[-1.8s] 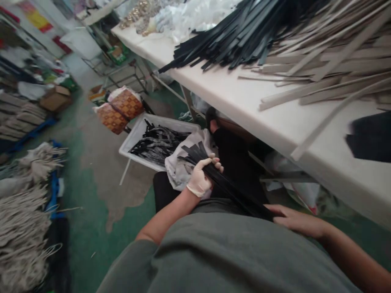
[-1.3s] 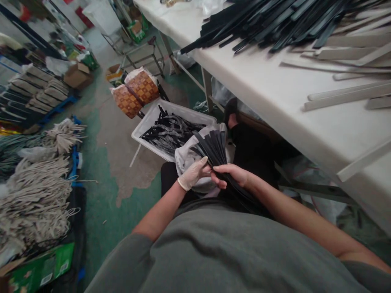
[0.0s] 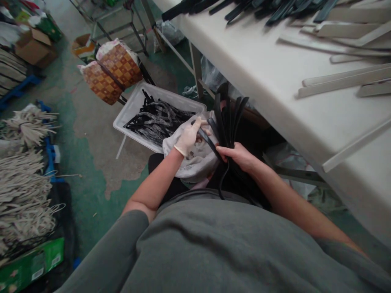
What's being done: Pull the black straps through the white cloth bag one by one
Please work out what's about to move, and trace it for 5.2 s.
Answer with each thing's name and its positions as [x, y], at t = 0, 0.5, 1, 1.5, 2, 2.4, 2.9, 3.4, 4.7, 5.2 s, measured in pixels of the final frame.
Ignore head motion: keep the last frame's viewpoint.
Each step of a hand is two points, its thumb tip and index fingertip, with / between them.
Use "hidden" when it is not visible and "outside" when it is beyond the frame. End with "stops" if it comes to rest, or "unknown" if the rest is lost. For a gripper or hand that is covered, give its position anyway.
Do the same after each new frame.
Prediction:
bundle of black straps: [229, 146] [233, 140] [244, 141] [213, 160] [206, 158] [209, 143] [206, 139] [207, 135] [217, 141] [208, 173]
white cloth bag: [194, 155] [194, 147] [196, 146] [185, 154] [182, 156] stops
clear plastic sleeve: hidden hidden hidden hidden hidden hidden hidden hidden [104, 158] [155, 169]
single black strap: hidden hidden hidden hidden hidden hidden hidden hidden [196, 141] [189, 179]
left hand: [200, 115]/[209, 125] [194, 125]/[204, 137] [193, 154]/[192, 159] [187, 165]/[186, 170] [173, 131]/[181, 138] [201, 164]/[201, 163] [200, 156]/[198, 151] [196, 163]/[198, 165] [89, 155]/[92, 153] [160, 166]/[167, 168]
right hand: [215, 149]/[219, 153] [220, 139]/[219, 142] [235, 139]/[234, 142] [202, 167]/[198, 167] [193, 166]/[191, 164] [196, 147]/[197, 146] [196, 147]/[199, 149] [199, 143]/[200, 146] [206, 150]/[209, 154] [201, 182]/[210, 188]

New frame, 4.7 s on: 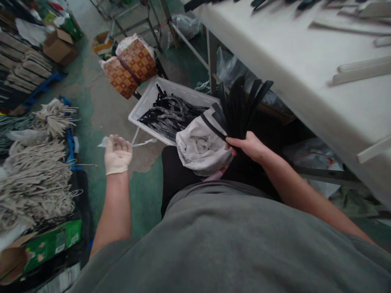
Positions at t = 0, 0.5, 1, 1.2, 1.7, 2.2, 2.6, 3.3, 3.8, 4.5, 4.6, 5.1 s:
bundle of black straps: [237, 130] [226, 163] [220, 160] [218, 159] [221, 158] [218, 159] [218, 158] [216, 151] [201, 147] [210, 139] [218, 137] [223, 158]
clear plastic sleeve: [125, 144] [171, 158] [171, 159] [170, 158] [170, 160] [170, 161] [170, 161] [175, 167] [179, 167] [177, 155] [145, 154] [166, 163]
single black strap: [215, 130] [206, 168] [205, 162] [204, 162] [205, 160] [204, 159] [205, 160] [195, 154] [182, 149] [190, 141] [196, 140] [202, 163]
left hand: [113, 141]/[116, 139] [176, 155]/[183, 157] [183, 155]/[187, 158] [184, 155]/[187, 160] [181, 157]/[187, 159] [184, 156]/[190, 160] [184, 157]/[190, 160] [198, 172]/[205, 178] [206, 182]/[212, 189] [172, 152]/[174, 154] [142, 145]/[145, 149] [175, 155]/[180, 157]
right hand: [225, 140]/[228, 144] [218, 171]/[227, 178] [217, 167]/[221, 170] [217, 168]/[221, 170] [218, 166]/[222, 168] [217, 166]/[222, 168] [218, 166]/[222, 167] [206, 161]/[204, 166] [192, 157]/[195, 160] [201, 149]/[202, 152] [208, 148]/[211, 156] [216, 167]/[222, 171]

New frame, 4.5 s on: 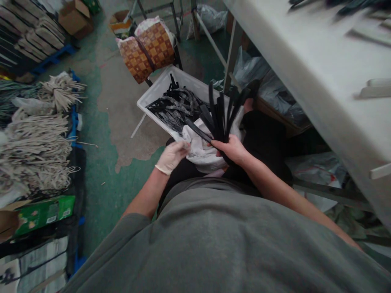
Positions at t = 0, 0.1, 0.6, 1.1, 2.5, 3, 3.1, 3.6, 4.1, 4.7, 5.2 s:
bundle of black straps: [221, 134] [230, 133] [231, 155] [222, 156] [219, 157] [212, 153] [215, 153] [215, 152] [202, 149] [212, 152] [244, 158]
clear plastic sleeve: [185, 145] [153, 139] [172, 152] [173, 151] [173, 148] [174, 147] [171, 147] [153, 151] [151, 147] [160, 149] [166, 151]
single black strap: [200, 133] [207, 133] [209, 157] [207, 158] [206, 160] [202, 160] [203, 160] [196, 159] [185, 154] [198, 156] [210, 158]
left hand: [180, 141]/[182, 144] [151, 130]/[154, 133] [182, 146]/[186, 148] [187, 147]/[189, 152] [188, 148]/[188, 154] [197, 154]/[199, 157] [192, 152]/[194, 155] [181, 151]/[189, 152] [188, 152]/[196, 155] [182, 147]/[188, 148] [180, 148]/[185, 148]
right hand: [211, 142]/[211, 147] [218, 143]/[220, 151] [222, 163]/[227, 168] [220, 164]/[224, 164] [219, 166]/[224, 166] [210, 162]/[213, 164] [212, 163]/[215, 166] [205, 159]/[210, 163] [201, 157]/[207, 160] [206, 159]/[210, 164] [232, 168]/[238, 174]

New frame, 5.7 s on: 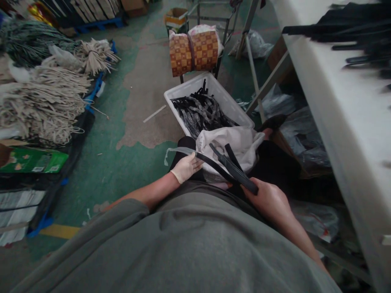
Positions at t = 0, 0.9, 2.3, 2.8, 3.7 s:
bundle of black straps: [244, 179] [252, 162] [229, 164] [240, 166] [299, 180]
clear plastic sleeve: [181, 150] [181, 149] [188, 147] [197, 152] [213, 176]
single black strap: [220, 169] [222, 171] [216, 166] [224, 171] [219, 186]
left hand: [194, 151]/[198, 154] [196, 154]/[196, 156] [206, 154]/[208, 157] [214, 162]/[220, 167] [210, 131]/[213, 131]
right hand: [246, 189]/[248, 192] [241, 168]/[244, 172] [223, 171]/[226, 172] [225, 172]/[224, 166] [275, 178]/[260, 174]

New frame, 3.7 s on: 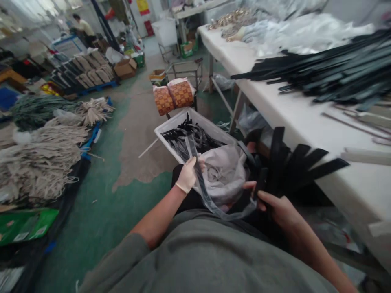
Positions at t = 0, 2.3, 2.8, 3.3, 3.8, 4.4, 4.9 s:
bundle of black straps: [276, 187] [270, 157] [282, 173] [285, 175] [270, 177] [242, 174] [244, 172]
clear plastic sleeve: [206, 199] [191, 142] hidden hidden hidden hidden hidden
single black strap: [214, 209] [202, 149] hidden hidden hidden hidden hidden
left hand: [195, 157]/[198, 156] [179, 127]/[181, 131] [214, 165]/[212, 169] [219, 174]/[217, 173] [220, 177]/[219, 181] [224, 186]/[221, 194] [233, 193]/[227, 194]
right hand: [257, 189]/[247, 188] [251, 161]/[255, 165] [266, 173]/[264, 176] [269, 170]/[266, 175] [256, 178]/[252, 183] [229, 180]/[234, 181] [232, 179]/[234, 178]

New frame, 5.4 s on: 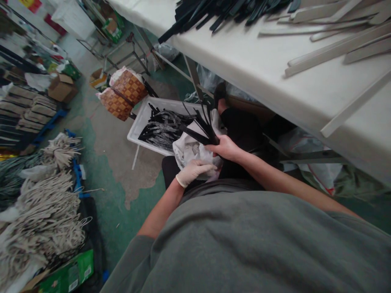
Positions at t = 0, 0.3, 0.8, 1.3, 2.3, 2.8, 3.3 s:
bundle of black straps: [211, 137] [247, 140] [247, 150] [231, 148] [191, 165] [193, 163] [197, 158]
clear plastic sleeve: [192, 152] [182, 143] [187, 143] [183, 145] [156, 184] [156, 179] [159, 173]
right hand: [205, 148]/[208, 147] [229, 147]/[235, 158] [231, 158]/[237, 167] [224, 160]/[227, 163] [191, 174]/[197, 173] [193, 173]/[200, 172] [198, 167]/[205, 167]

